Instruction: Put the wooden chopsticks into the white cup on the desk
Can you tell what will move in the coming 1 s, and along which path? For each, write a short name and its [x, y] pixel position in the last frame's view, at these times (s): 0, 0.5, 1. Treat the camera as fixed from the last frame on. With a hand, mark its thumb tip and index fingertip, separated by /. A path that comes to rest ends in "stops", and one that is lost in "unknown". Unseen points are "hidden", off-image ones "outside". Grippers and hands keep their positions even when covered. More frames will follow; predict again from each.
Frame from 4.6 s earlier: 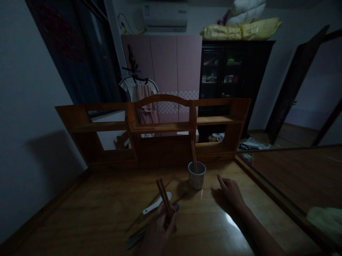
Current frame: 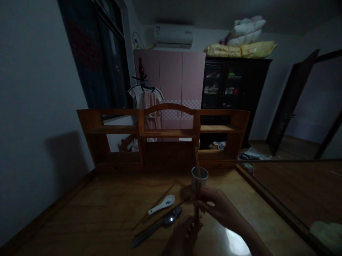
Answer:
right hand: [197, 204]/[198, 208] [200, 202]/[200, 203] [197, 204]/[195, 201]

